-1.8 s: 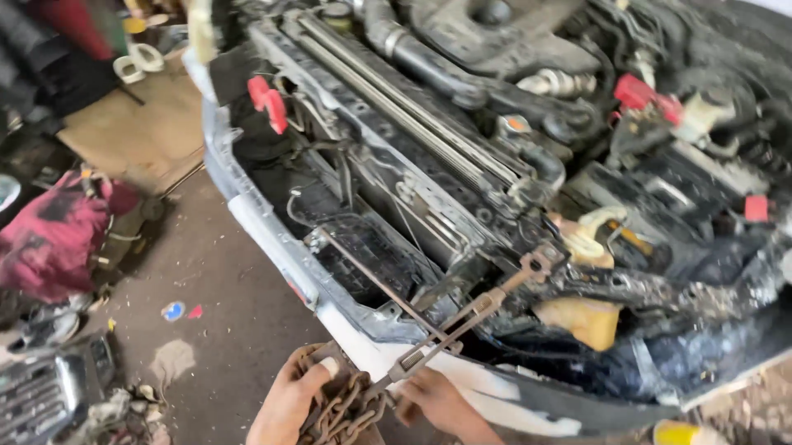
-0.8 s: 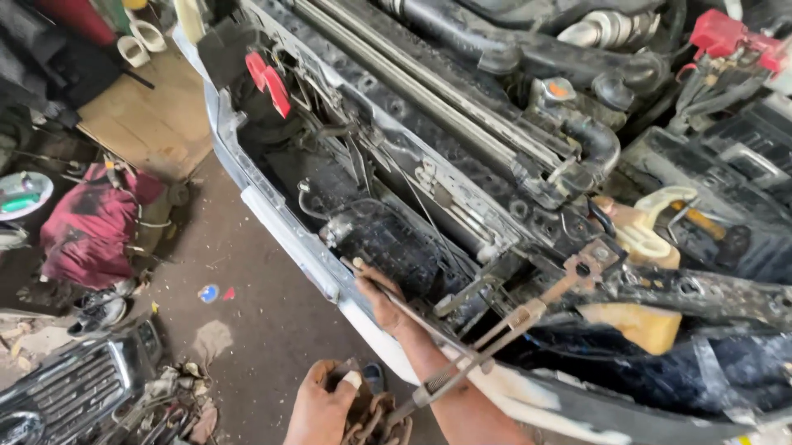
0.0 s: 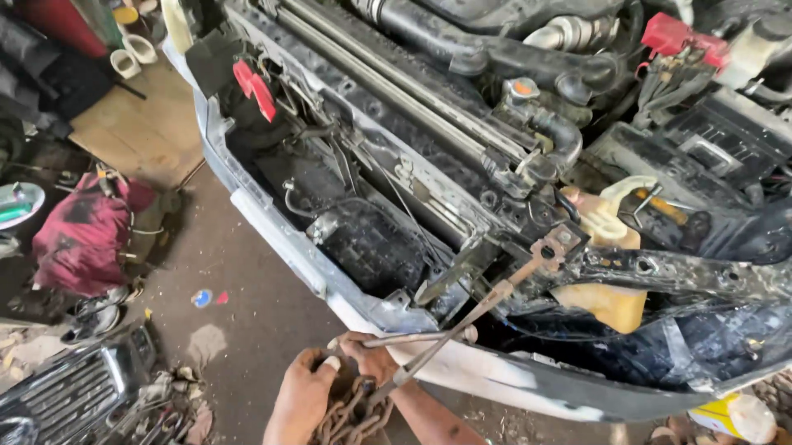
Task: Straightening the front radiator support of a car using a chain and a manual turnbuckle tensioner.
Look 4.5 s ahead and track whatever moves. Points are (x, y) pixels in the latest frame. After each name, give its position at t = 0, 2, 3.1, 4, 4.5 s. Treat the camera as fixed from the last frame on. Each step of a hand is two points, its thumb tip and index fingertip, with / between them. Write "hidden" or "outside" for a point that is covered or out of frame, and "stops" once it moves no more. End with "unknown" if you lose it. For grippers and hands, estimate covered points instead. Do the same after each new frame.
long steel lever rod: (406, 339) outside (327, 205) (349, 217) (393, 270)
rusty turnbuckle: (455, 330) outside (472, 327) (478, 330) (467, 321)
rusty chain: (349, 418) (342, 408) outside outside outside
flat rusty steel plate: (339, 377) (369, 410) (374, 397) (367, 422) (361, 421)
left hand: (334, 367)/(336, 361) (341, 355)/(338, 347) (335, 357)/(334, 356) (334, 376)/(348, 377) (360, 419)/(369, 397)
right hand: (349, 353)/(343, 355) outside (342, 219)/(351, 210) (363, 223)/(369, 206) (350, 238)/(355, 225)

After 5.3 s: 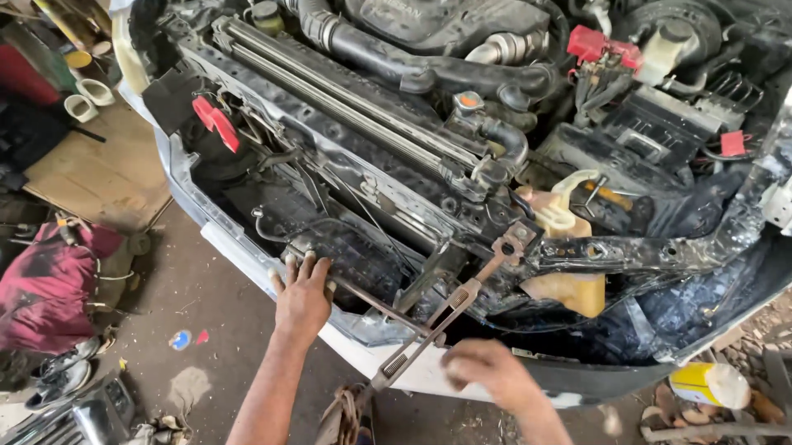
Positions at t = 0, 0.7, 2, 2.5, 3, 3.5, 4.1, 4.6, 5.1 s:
long steel lever rod: (369, 298) (358, 303) (401, 354) (452, 376) (472, 403) outside (365, 254) (328, 246) (350, 260)
rusty turnbuckle: (429, 334) (425, 325) (424, 325) (414, 320) (414, 341) (414, 432) (421, 333) (415, 332) (414, 332)
rusty chain: (346, 414) (346, 414) hidden (336, 395) (325, 409) outside outside outside outside
flat rusty steel plate: (334, 423) (334, 423) hidden (326, 402) (317, 425) (312, 443) (325, 406) (311, 429) (314, 406)
left hand: (330, 289)/(327, 259) (302, 303)/(293, 277) unknown
right hand: (456, 356)/(450, 356) (308, 298)/(303, 278) (376, 386)/(381, 390) (500, 422)/(495, 443) unknown

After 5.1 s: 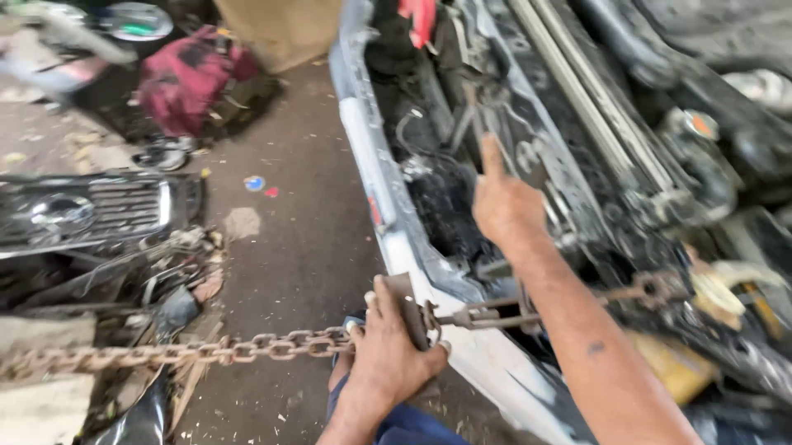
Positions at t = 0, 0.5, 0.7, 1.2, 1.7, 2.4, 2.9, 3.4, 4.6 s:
long steel lever rod: (497, 213) (490, 230) (488, 237) (477, 254) (481, 259) (461, 301) (504, 372) hidden (478, 245)
rusty turnbuckle: (514, 311) (517, 310) (517, 313) (516, 315) (520, 309) (508, 311) (493, 310) hidden (540, 319)
rusty chain: (210, 352) (210, 349) (226, 357) (266, 363) (321, 345) (345, 336) (333, 353) (288, 373) (297, 355)
flat rusty steel plate: (407, 315) (402, 317) (402, 322) (407, 325) (402, 319) (399, 320) (398, 333) (410, 337) (413, 323)
left hand: (443, 351)/(368, 282) (443, 360)/(375, 283) (436, 362)/(371, 282) (447, 363)/(381, 287) (435, 358)/(378, 280) (425, 361)/(380, 283) (427, 366)/(382, 286) (439, 367)/(389, 286) (442, 365)/(395, 285)
right hand: (480, 186)/(495, 135) (468, 208)/(474, 169) (468, 223)/(474, 187) (461, 235)/(468, 203) (444, 265)/(479, 238) (408, 292)/(404, 291) (514, 435)/(507, 443) unknown

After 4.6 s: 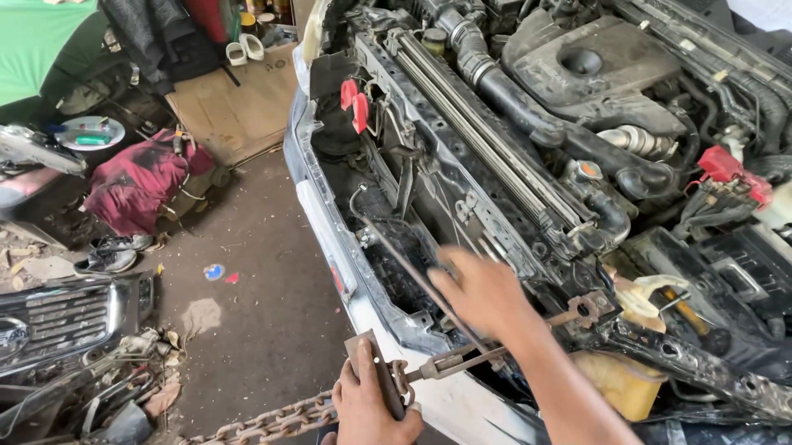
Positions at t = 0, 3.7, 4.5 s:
long steel lever rod: (427, 289) (397, 205) (427, 304)
rusty turnbuckle: (489, 349) (444, 353) (460, 357)
right hand: (432, 276)/(441, 260) (405, 228)/(404, 195) (387, 290)/(376, 272)

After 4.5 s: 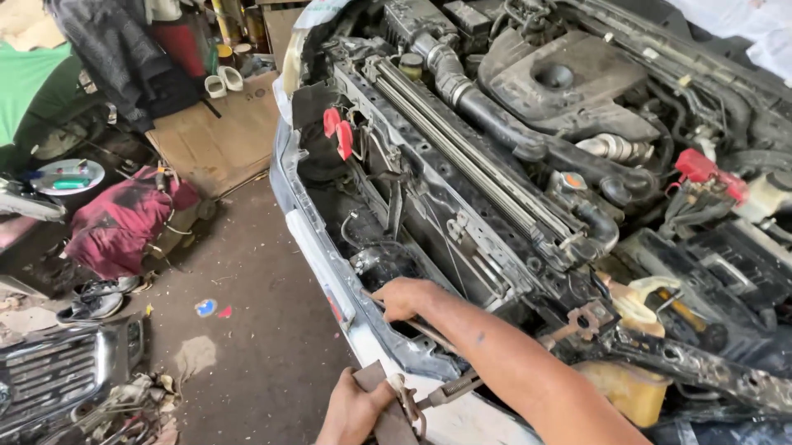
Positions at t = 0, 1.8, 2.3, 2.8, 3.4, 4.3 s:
long steel lever rod: (427, 331) (431, 412) outside outside (523, 318) (458, 291)
rusty turnbuckle: (464, 384) (444, 382) (453, 376) (466, 369) (505, 412) (484, 387)
flat rusty steel plate: (389, 410) hidden hidden (355, 419) (395, 444) outside
right hand: (387, 320)/(373, 302) (426, 430)/(418, 436) unknown

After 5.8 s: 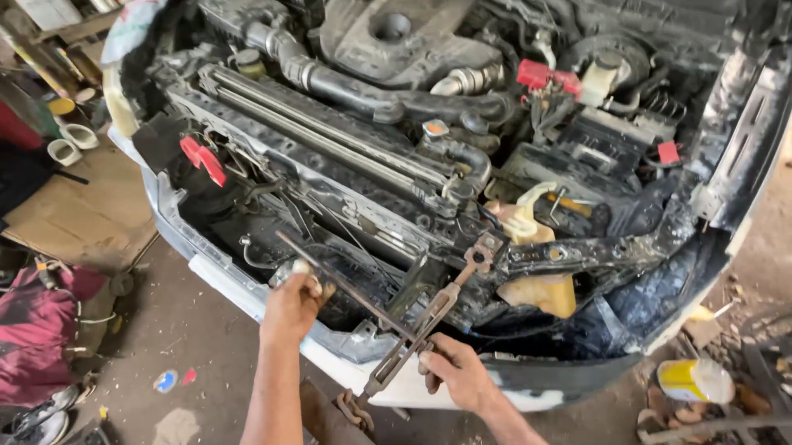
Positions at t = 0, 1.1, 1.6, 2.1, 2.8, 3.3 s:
long steel lever rod: (350, 292) hidden (474, 399) (432, 359) (359, 279) (345, 301)
rusty turnbuckle: (415, 337) hidden (400, 332) (392, 402) (401, 347) (402, 352)
rusty chain: (354, 413) outside outside outside outside outside
flat rusty steel plate: (327, 420) (337, 422) (316, 424) (352, 433) (357, 432) (352, 438)
left hand: (304, 268)/(310, 274) (326, 351)/(293, 343) (302, 356)/(290, 352) (309, 369)/(304, 381) (312, 367)/(309, 382) (314, 368)/(312, 385)

